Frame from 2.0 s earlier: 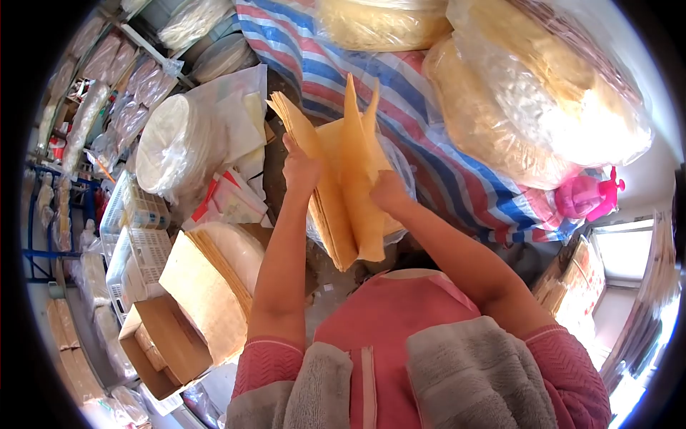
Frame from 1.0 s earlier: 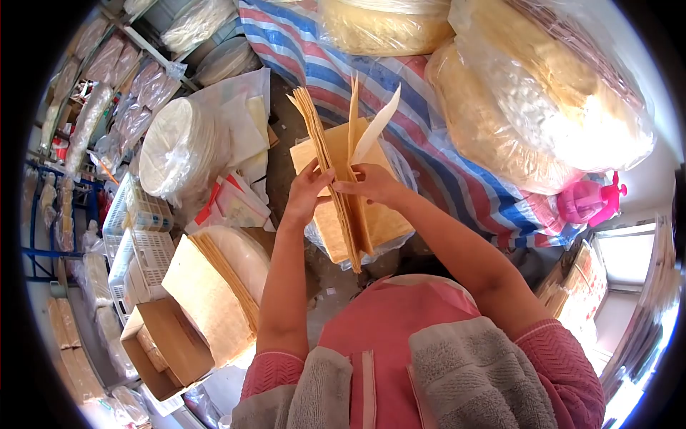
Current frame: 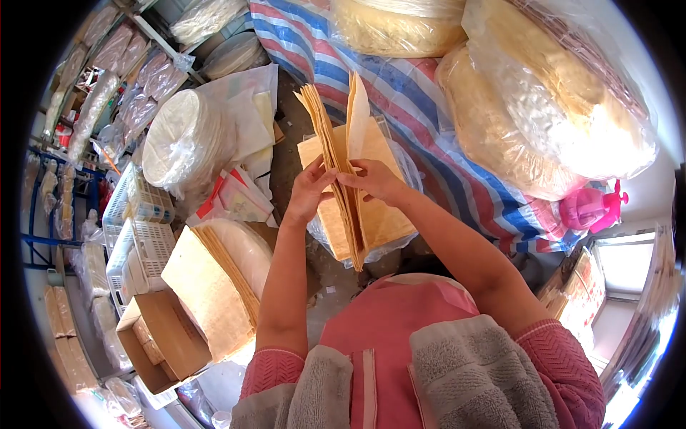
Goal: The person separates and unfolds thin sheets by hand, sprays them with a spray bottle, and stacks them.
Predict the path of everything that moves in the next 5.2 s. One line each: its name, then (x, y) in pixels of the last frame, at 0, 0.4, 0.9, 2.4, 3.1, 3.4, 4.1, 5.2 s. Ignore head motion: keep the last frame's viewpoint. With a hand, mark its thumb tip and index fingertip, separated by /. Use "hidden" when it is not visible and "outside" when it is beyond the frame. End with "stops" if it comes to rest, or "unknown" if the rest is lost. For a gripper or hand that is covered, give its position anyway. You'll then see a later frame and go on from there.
bundle of thin tan sheets: (336, 178) (336, 178) (336, 180) (348, 175) (333, 179) (335, 181) (316, 191) (242, 239)
thin tan sheet: hidden hidden hidden hidden hidden (326, 136) (341, 164) (338, 153)
left hand: (335, 169)/(332, 155) (337, 170)/(332, 153) (337, 173)/(331, 154) (351, 155)/(341, 153) (330, 165)/(333, 166) (340, 165)/(339, 167) (318, 185)/(300, 181) (219, 248)/(209, 236)
right hand: (340, 175)/(347, 168) (343, 174)/(344, 169) (346, 177)/(345, 167) (354, 145)/(360, 145) (340, 176)/(336, 161) (339, 172)/(347, 163) (360, 181)/(360, 178) (388, 149)/(381, 144)

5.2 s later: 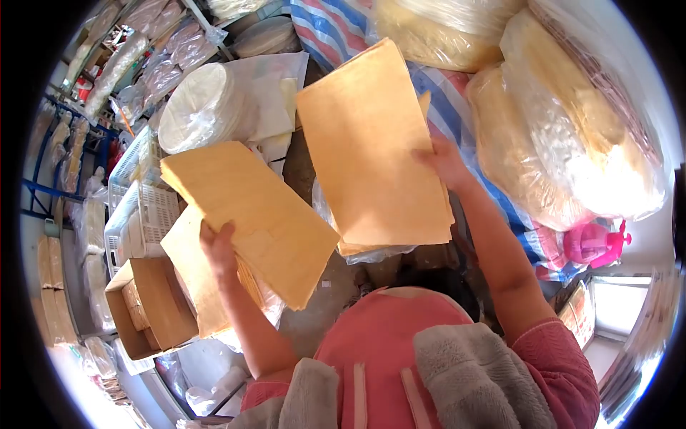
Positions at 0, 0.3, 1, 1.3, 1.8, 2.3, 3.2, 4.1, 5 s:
bundle of thin tan sheets: (255, 218) (254, 213) (364, 188) (368, 186) (366, 187) (365, 182) (360, 181) (266, 170) (284, 203)
thin tan sheet: (373, 148) (392, 204) stops
thin tan sheet: hidden hidden hidden hidden hidden hidden hidden (347, 115) (392, 136)
left hand: (230, 224)/(222, 209) (224, 220)/(217, 200) (367, 174)/(367, 174) (369, 173)/(370, 173) (366, 176)/(368, 176) (370, 176)/(367, 170) (360, 137)/(346, 146) (258, 186)/(249, 175) (238, 211)/(233, 207)
right hand: (415, 154)/(408, 148) (422, 185)/(427, 180) (368, 204)/(360, 177) (376, 196)/(369, 177) (380, 185)/(374, 178) (357, 140)/(363, 147) (354, 149)/(359, 152) (360, 121)/(362, 111) (409, 138)/(412, 131)

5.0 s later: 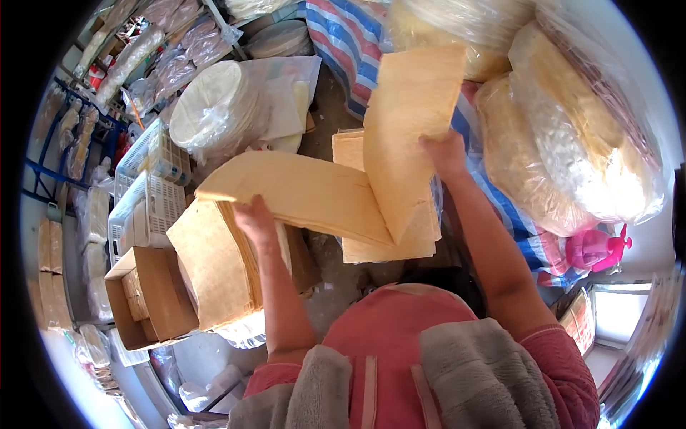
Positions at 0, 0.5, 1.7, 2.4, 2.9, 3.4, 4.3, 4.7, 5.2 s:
bundle of thin tan sheets: (300, 193) (218, 205) (383, 187) (409, 168) (413, 167) (411, 165) (370, 159) (267, 188) (279, 174)
thin tan sheet: (407, 134) (410, 127) (439, 165) (439, 165) (439, 165) (439, 165) (439, 165) (439, 165) hidden
thin tan sheet: hidden hidden hidden hidden hidden hidden (452, 128) (461, 118) (401, 188)
left hand: (254, 197)/(249, 194) (182, 220)/(175, 215) (379, 163)/(377, 162) (410, 150)/(405, 144) (415, 150)/(409, 144) (414, 150)/(400, 133) (359, 149)/(356, 144) (238, 174)/(230, 166) (250, 168)/(243, 161)
right hand: (423, 137)/(425, 131) (451, 141)/(446, 129) (382, 179)/(381, 161) (418, 164)/(410, 150) (426, 161)/(414, 143) (427, 161)/(418, 136) (439, 137)/(439, 130) (472, 109)/(468, 101) (404, 148)/(411, 138)

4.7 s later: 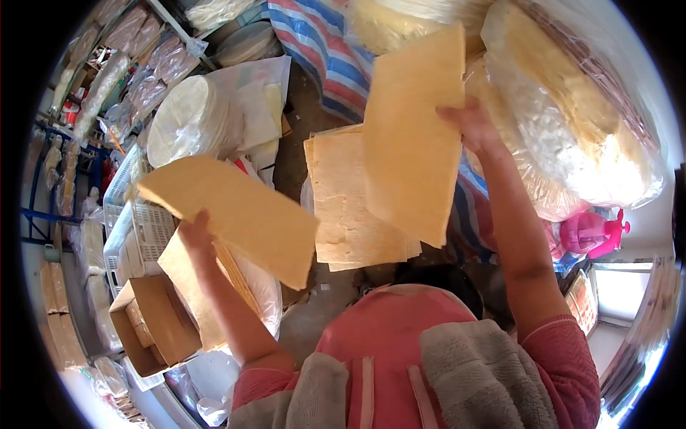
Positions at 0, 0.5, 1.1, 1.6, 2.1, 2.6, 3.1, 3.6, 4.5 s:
bundle of thin tan sheets: (236, 217) (238, 209) (347, 184) (353, 175) (348, 171) (333, 162) (273, 111) (278, 89) (278, 135)
thin tan sheet: (414, 134) (358, 216) stops
thin tan sheet: hidden hidden hidden hidden hidden hidden (330, 69) (320, 73) (373, 95)
left hand: (204, 209)/(197, 200) (208, 209)/(202, 201) (349, 172)/(351, 172) (357, 169)/(358, 167) (350, 167)/(342, 166) (348, 167)/(337, 165) (312, 140)/(289, 129) (337, 139)/(308, 126) (294, 154)/(281, 152)
right hand: (439, 105)/(435, 95) (368, 157)/(376, 143) (350, 196)/(348, 170) (367, 179)/(365, 166) (357, 179)/(361, 177) (352, 168)/(355, 163) (338, 142)/(339, 124) (348, 148)/(356, 129) (388, 136)/(395, 131)

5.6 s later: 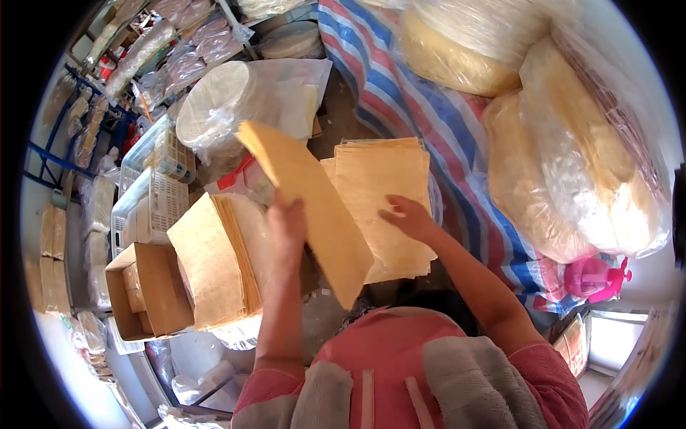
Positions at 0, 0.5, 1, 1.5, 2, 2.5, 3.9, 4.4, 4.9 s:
bundle of thin tan sheets: (314, 207) (371, 191) (369, 187) (373, 180) (353, 179) (316, 166) (317, 202) (362, 186) (355, 189)
thin tan sheet: hidden hidden hidden hidden (357, 155) (368, 135) (389, 198) stops
left hand: (299, 199)/(292, 184) (376, 186)/(378, 187) (378, 186)/(380, 185) (378, 181)/(375, 175) (346, 171)/(341, 172) (325, 186)/(321, 177) (304, 200)/(301, 186) (375, 200)/(373, 189) (362, 199)/(358, 187)
right hand: (380, 217)/(389, 199) (383, 220)/(376, 191) (387, 211)/(384, 194) (379, 193)/(381, 179) (369, 195)/(376, 193) (378, 172)/(377, 168) (354, 228)/(363, 198) (375, 223)/(371, 191) (381, 212)/(379, 200)

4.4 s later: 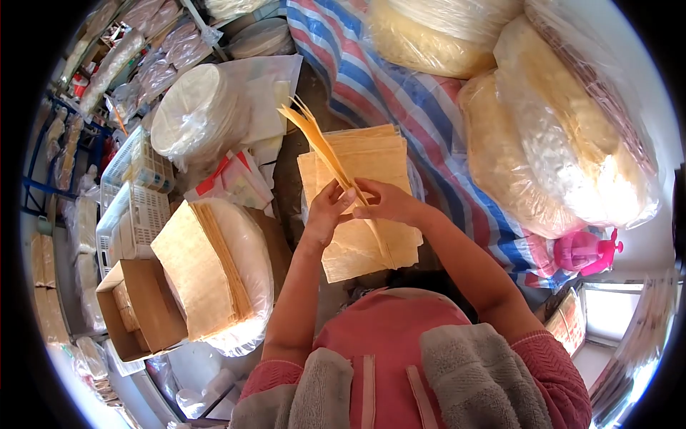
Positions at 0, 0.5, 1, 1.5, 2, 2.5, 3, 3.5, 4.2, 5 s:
bundle of thin tan sheets: (339, 177) (332, 180) (309, 195) (299, 227) (311, 231) (349, 226) hidden hidden hidden hidden
thin tan sheet: hidden hidden (340, 162) (431, 142) (431, 123) (406, 133) (350, 204) stops
pink spray bottle: (583, 251) (583, 251) (583, 251) (583, 251) (583, 251) (583, 251) (583, 251) (587, 253) (445, 306) (438, 285)
left hand: (354, 190)/(351, 179) (340, 190)/(335, 178) (339, 227)/(337, 221) (283, 233)/(286, 218) (295, 229)/(299, 219) (320, 232)/(320, 224) (326, 278)/(324, 283) (332, 274)/(331, 276) (318, 291)/(313, 286) (350, 315)/(349, 311)
right hand: (355, 213)/(349, 181) (360, 202)/(357, 190) (361, 209)/(361, 202) (440, 159)/(436, 152) (466, 168)/(463, 144) (452, 183)/(447, 167) (531, 253)/(534, 248) (601, 255)/(599, 253) (487, 273)/(475, 286) (446, 249)/(456, 266)

